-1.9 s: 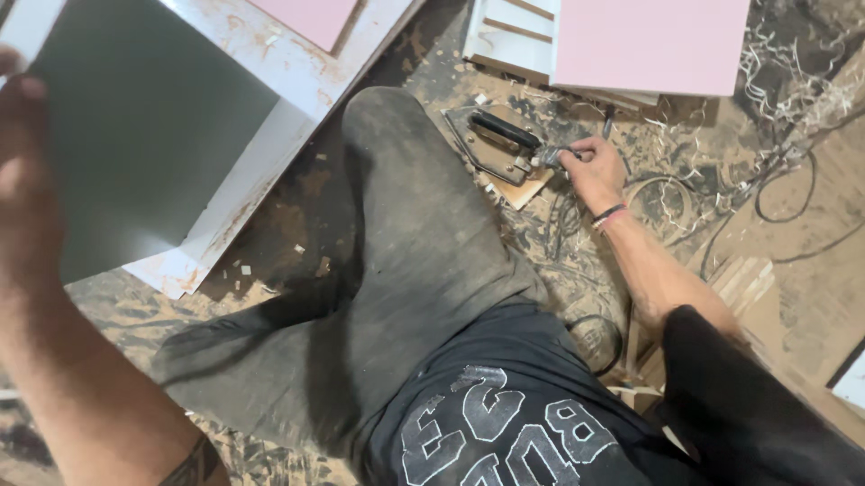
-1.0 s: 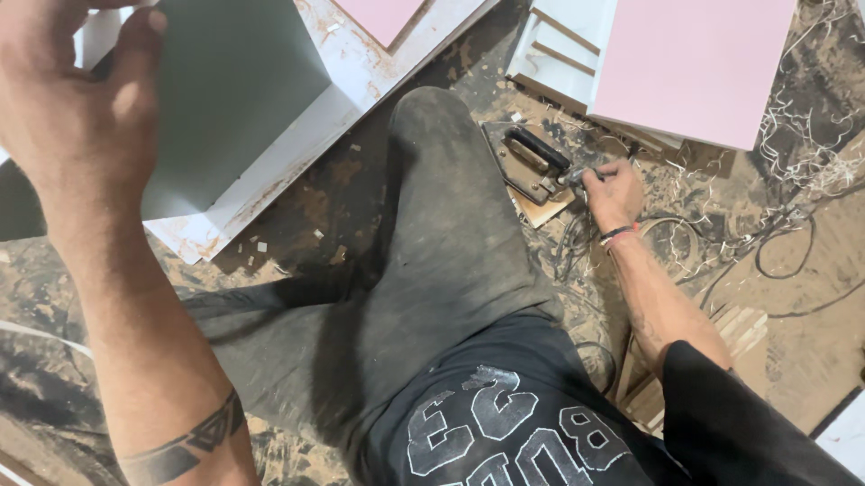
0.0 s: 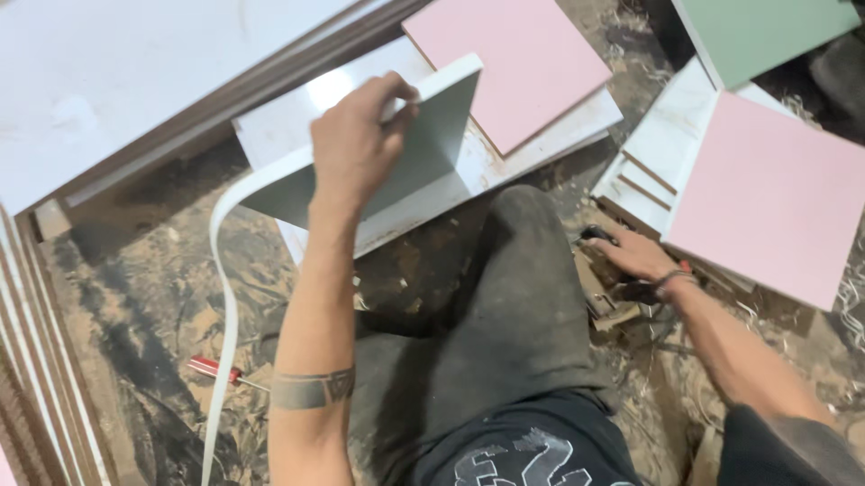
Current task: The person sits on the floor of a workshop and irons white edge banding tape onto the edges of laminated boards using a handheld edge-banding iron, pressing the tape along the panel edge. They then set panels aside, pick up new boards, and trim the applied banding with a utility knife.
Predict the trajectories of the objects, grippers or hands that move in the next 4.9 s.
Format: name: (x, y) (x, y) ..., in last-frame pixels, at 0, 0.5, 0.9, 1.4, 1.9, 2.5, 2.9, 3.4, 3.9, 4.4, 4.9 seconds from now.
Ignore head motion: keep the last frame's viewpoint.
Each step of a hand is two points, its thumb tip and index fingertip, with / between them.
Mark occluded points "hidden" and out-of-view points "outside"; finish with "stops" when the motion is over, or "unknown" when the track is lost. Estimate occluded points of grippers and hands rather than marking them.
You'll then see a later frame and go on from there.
metal clothes iron with black handle: (608, 277) (606, 67) (511, 51) (431, 72) (495, 34) (368, 97) (352, 107) (465, 43) (296, 139) (264, 149) (248, 159)
green laminated board: (392, 159) (390, 157) (382, 161) (352, 176) (358, 167) (323, 190) (323, 194) (333, 178) (319, 202) (334, 209) (333, 216)
white edge banding tape: (224, 277) (215, 278) (212, 276) (203, 305) (196, 313) outside outside outside (162, 464) (176, 441) (144, 426)
left hand: (412, 108)/(408, 97) (410, 105)/(410, 98) (411, 103)/(407, 94) (337, 131)/(330, 125) (335, 133)/(323, 132) (254, 179)/(249, 173) (229, 196)/(223, 187) (234, 191)/(229, 183) (242, 192)/(218, 177) (244, 198)/(150, 144) (208, 183)/(226, 195)
right hand: (576, 235)/(584, 227) (613, 14)/outside outside (384, 1)/outside outside (308, 33)/outside (298, 41)/(322, 1) outside (223, 74)/(252, 32) (187, 90)/(217, 54) (173, 94)/(213, 76)

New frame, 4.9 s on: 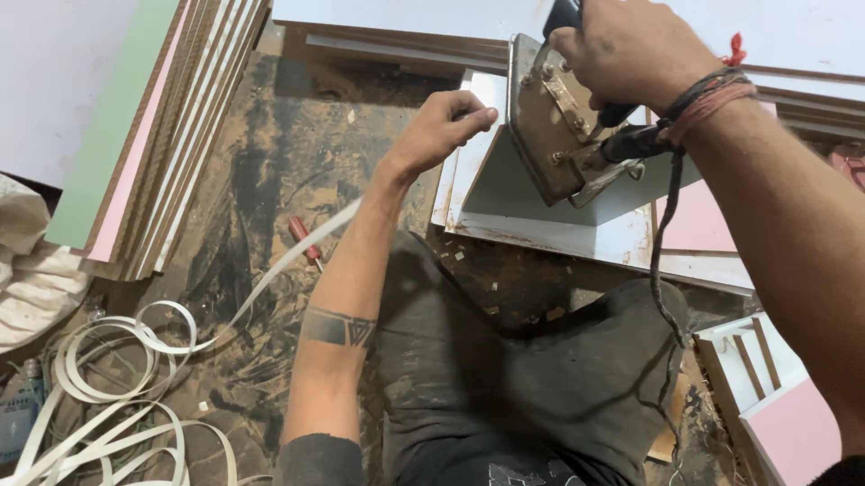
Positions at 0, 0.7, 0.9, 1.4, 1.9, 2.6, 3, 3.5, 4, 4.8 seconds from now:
metal clothes iron with black handle: (565, 116) (568, 114) (563, 119) (560, 116) (617, 129) (730, 144) (595, 134) (816, 235) outside (674, 406)
green laminated board: (561, 200) (562, 196) (562, 196) (574, 192) (571, 190) (570, 175) (544, 184) (576, 171) (555, 156) (597, 175)
white edge banding tape: (304, 244) (351, 230) (372, 242) (360, 244) (358, 254) (360, 262) (353, 276) (437, 215) (433, 225) (418, 218)
left hand: (501, 109)/(492, 126) (505, 117)/(496, 110) (496, 133)/(498, 115) (500, 130)/(493, 113) (500, 138)/(502, 108) (492, 141)/(500, 119) (487, 140)/(497, 118) (465, 136)/(473, 121) (432, 136)/(441, 131) (516, 97)/(507, 88)
right hand: (561, 35)/(584, 42) (562, 36)/(589, 36) (558, 42)/(589, 28) (552, 40)/(584, 22) (613, 57)/(649, 38) (736, 77)/(773, 73) (598, 56)/(624, 43) (835, 207)/(838, 197) outside (699, 253)/(739, 213)

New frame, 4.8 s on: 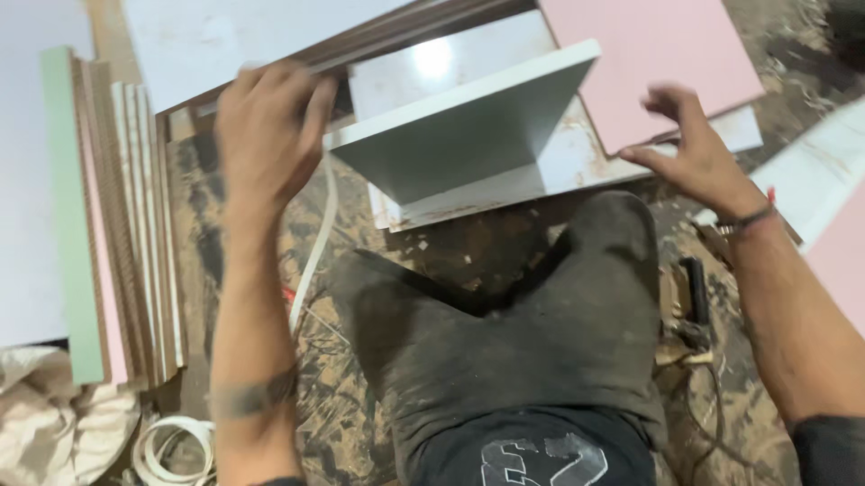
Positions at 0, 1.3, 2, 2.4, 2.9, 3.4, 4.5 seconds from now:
left hand: (330, 101)/(322, 95) (556, 129)/(533, 30) (393, 149)/(367, 79) (374, 156)/(369, 98) (369, 154)/(357, 100) (520, 130)/(535, 53) (567, 93)/(575, 53)
right hand: (619, 155)/(648, 90) (527, 106)/(555, 36) (525, 107)/(541, 61) (656, 149)/(666, 136) (617, 265)/(627, 254) (597, 236)/(614, 240) (612, 130)/(591, 104)

